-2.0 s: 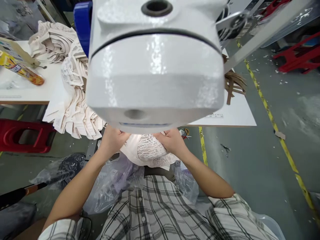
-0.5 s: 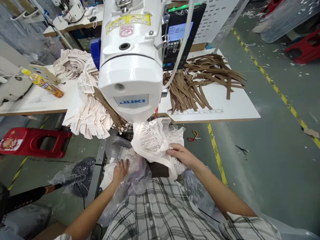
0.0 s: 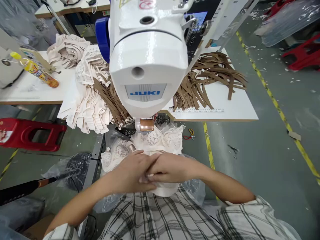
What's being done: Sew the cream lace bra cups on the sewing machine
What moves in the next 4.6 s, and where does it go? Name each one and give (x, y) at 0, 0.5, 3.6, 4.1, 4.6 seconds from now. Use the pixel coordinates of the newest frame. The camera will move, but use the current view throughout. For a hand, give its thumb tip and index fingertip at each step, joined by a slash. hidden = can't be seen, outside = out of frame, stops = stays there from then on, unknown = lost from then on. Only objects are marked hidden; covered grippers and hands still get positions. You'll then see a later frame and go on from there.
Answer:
cream lace bra: (161, 185) (145, 132) (150, 153) (145, 130) (146, 130)
left hand: (151, 181)/(151, 159) (139, 125)/(134, 128) (145, 140)/(140, 146) (137, 120)/(133, 124) (132, 121)/(130, 125)
right hand: (152, 178)/(157, 184) (151, 127)/(162, 132) (153, 140)/(153, 144) (152, 120)/(158, 127) (152, 121)/(158, 127)

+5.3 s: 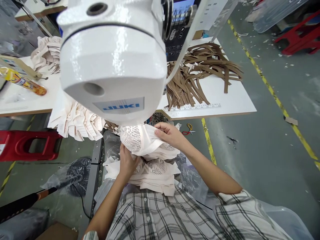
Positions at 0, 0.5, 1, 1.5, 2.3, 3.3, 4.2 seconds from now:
cream lace bra: (142, 140) (156, 143) (155, 147) (155, 147) (155, 147) (155, 147) hidden
cream lace bra: (146, 171) (146, 171) (134, 182) (162, 199) (143, 143) (142, 143) (143, 147)
left hand: (138, 154)/(129, 140) (138, 155)/(140, 147) (131, 180)/(128, 189) (148, 172)/(139, 175) (127, 129)/(115, 138) (121, 127)/(115, 131) (138, 140)/(128, 147)
right hand: (153, 130)/(154, 134) (193, 136)/(195, 140) (141, 206)/(135, 183) (183, 230)/(187, 212) (143, 127)/(150, 128) (154, 150)/(155, 156) (149, 141)/(155, 146)

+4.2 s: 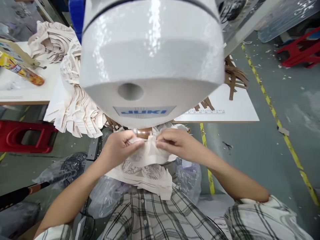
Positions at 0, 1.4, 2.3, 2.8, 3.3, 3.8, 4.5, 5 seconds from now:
cream lace bra: (149, 151) (145, 140) (150, 162) (143, 142) (143, 143) (148, 144) (162, 144) (154, 147)
right hand: (155, 144)/(160, 150) (164, 137)/(157, 133) (150, 152)/(158, 161) (145, 128)/(158, 133) (155, 131)/(163, 138) (165, 137)/(167, 142) (197, 141)/(198, 142) (153, 157)/(155, 141)

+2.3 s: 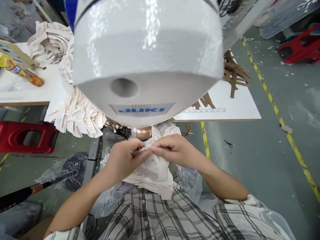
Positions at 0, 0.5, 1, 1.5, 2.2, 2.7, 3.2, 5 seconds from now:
cream lace bra: (150, 161) (143, 141) (143, 142) (148, 143) (162, 143) (154, 146) (158, 145) (158, 145)
cream lace bra: (153, 185) (153, 185) (153, 185) (153, 185) (153, 185) (141, 180) (165, 213) (144, 151)
left hand: (152, 153)/(146, 152) (129, 127)/(122, 134) (125, 133)/(121, 128) unknown
right hand: (150, 150)/(159, 160) (145, 126)/(158, 132) (155, 130)/(163, 136) (165, 136)/(167, 141) (198, 140)/(199, 140) (153, 156)/(155, 140) (174, 213)/(181, 205) (157, 153)/(153, 153)

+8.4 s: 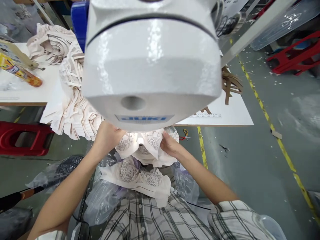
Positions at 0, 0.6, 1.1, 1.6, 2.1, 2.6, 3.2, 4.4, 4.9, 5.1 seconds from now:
cream lace bra: (142, 142) (145, 140) (150, 158) (144, 147) (142, 146) (144, 144) (160, 140) hidden hidden hidden
right hand: (161, 131)/(152, 131) (173, 131)/(170, 129) (150, 147)/(153, 153) (145, 131)/(158, 135) (155, 137)/(164, 144) (160, 142)/(159, 146) (201, 144)/(203, 148) unknown

